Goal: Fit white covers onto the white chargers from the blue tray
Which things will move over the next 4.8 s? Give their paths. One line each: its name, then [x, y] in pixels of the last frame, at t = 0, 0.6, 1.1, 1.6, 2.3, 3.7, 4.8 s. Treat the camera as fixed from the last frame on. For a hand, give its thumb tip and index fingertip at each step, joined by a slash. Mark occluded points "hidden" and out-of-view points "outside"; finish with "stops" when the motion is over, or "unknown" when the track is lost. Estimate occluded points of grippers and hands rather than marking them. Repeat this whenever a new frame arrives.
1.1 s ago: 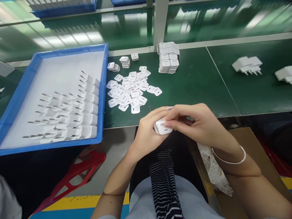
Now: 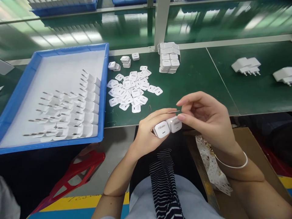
pair of white chargers: [168, 127] [167, 127] [172, 129] [170, 127] [158, 119] [88, 85] hidden
white charger cover: [162, 130] [160, 129] [166, 135] [164, 129] [153, 124] hidden hidden
left hand: [173, 129]/[179, 118] [179, 133]/[179, 117] [174, 128]/[182, 118] [174, 126]/[181, 117] [164, 118]/[161, 104] [100, 159]/[57, 160] [144, 130]/[138, 115]
right hand: [176, 116]/[177, 107] [166, 135]/[170, 110] [165, 130]/[176, 113] [158, 133]/[172, 112] [162, 135]/[169, 109] [84, 97]/[82, 86] [226, 64]/[244, 51]

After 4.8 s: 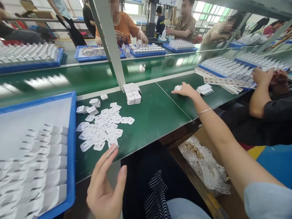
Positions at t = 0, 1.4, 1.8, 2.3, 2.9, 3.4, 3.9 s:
white charger: [177, 89] [113, 169] [110, 159] [111, 160] [128, 148] [129, 147] [134, 153]
white charger: [182, 88] [122, 153] [117, 145] [122, 146] [136, 136] [136, 134] [141, 140]
white charger cover: hidden hidden [122, 119] [124, 130] [140, 126] [144, 135] [141, 140]
left hand: [126, 166]/[116, 154] [128, 155]/[119, 147] [124, 148]/[116, 140] [130, 153]/[120, 141] [142, 140]/[133, 131] [142, 139]/[134, 129] [146, 143]/[140, 133]
right hand: [173, 92]/[178, 84] [121, 124]/[115, 123] [122, 123]/[120, 119] [122, 134]/[122, 127] [138, 126]/[136, 122] [146, 133]/[145, 133] [143, 138]/[141, 135]

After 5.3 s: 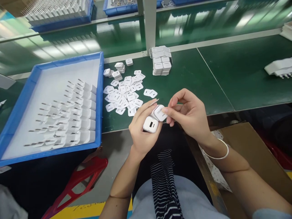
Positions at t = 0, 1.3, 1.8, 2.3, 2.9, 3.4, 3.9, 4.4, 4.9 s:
white charger: [151, 125] [156, 128] [162, 130] [164, 130] [164, 131] [165, 132] [160, 132] [161, 134] [157, 133]
white charger: [160, 113] [172, 126] [179, 129] [180, 129] [179, 130] [179, 131] [175, 129] [177, 130] [173, 127]
white charger cover: [161, 113] [173, 126] [179, 129] [180, 130] [179, 130] [180, 131] [176, 129] [178, 133] [174, 127]
white charger cover: hidden [156, 128] [162, 130] [164, 130] [164, 130] [165, 131] [160, 132] [161, 134] [157, 133]
left hand: [162, 118]/[160, 107] [175, 134]/[168, 122] [181, 138]/[175, 125] [182, 139]/[173, 130] [181, 139]/[174, 130] [180, 139]/[172, 133] [175, 134]/[179, 122] [177, 134]/[182, 122] [178, 137]/[179, 124]
right hand: [161, 111]/[175, 108] [159, 120]/[157, 126] [158, 127]/[161, 130] [160, 127]/[164, 130] [160, 127]/[163, 119] [162, 127]/[167, 120] [161, 107]/[167, 103] [160, 131]/[155, 114] [160, 137]/[153, 117]

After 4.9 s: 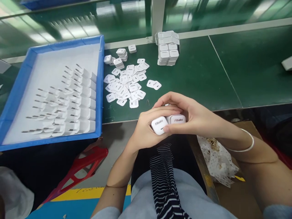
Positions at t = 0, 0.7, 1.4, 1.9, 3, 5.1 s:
white charger: [160, 125] [151, 124] [148, 126] [64, 145] [44, 95] hidden
white charger: [177, 120] [168, 120] [164, 120] [144, 97] [66, 81] hidden
white charger cover: [178, 120] [168, 120] [165, 120] [143, 100] hidden hidden
white charger cover: [160, 125] [151, 124] [148, 126] [64, 145] hidden hidden
white charger cover: [151, 133] [151, 133] [151, 133] [151, 133] [151, 133] [156, 92]
left hand: [181, 131]/[184, 117] [176, 136]/[173, 113] [173, 131]/[171, 111] [118, 139]/[90, 110] [29, 71]/[56, 84] unknown
right hand: [162, 130]/[156, 109] [173, 111]/[154, 104] [177, 107]/[161, 97] [148, 100]/[145, 93] [50, 86]/[62, 82] [156, 91]/[153, 90]

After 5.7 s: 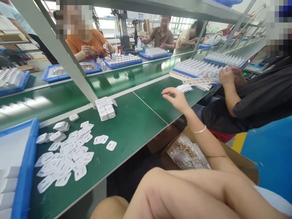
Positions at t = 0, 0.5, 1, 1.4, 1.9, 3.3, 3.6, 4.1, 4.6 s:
pair of white chargers: [181, 89] [181, 89] [181, 89] [165, 105] [151, 119] outside outside outside [84, 206]
white charger cover: [98, 140] [98, 140] [98, 140] [98, 140] [98, 140] [98, 140] [98, 140] [104, 144] [100, 164]
right hand: [164, 96]/[163, 94] [179, 83]/[182, 82] [171, 91]/[175, 89] [161, 107]/[167, 99] [151, 125]/[155, 111] [109, 146]/[106, 141] [108, 147]/[107, 139] [109, 145]/[104, 142] [101, 166]/[103, 161]

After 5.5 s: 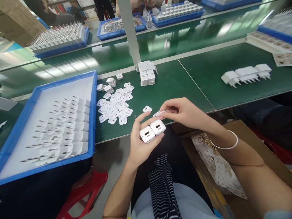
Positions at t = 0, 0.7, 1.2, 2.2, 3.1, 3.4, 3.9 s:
white charger cover: [159, 114] [166, 113] [155, 130] [154, 130] stops
left hand: [164, 136]/[150, 113] [163, 134]/[146, 111] [164, 139]/[149, 112] [163, 141]/[146, 112] [163, 141]/[149, 112] [162, 141]/[149, 112] [162, 141]/[144, 111]
right hand: [161, 114]/[163, 117] [168, 113]/[161, 108] [159, 130]/[147, 128] [154, 129]/[151, 129] [156, 132]/[149, 130] [156, 132]/[149, 124] [156, 133]/[152, 120]

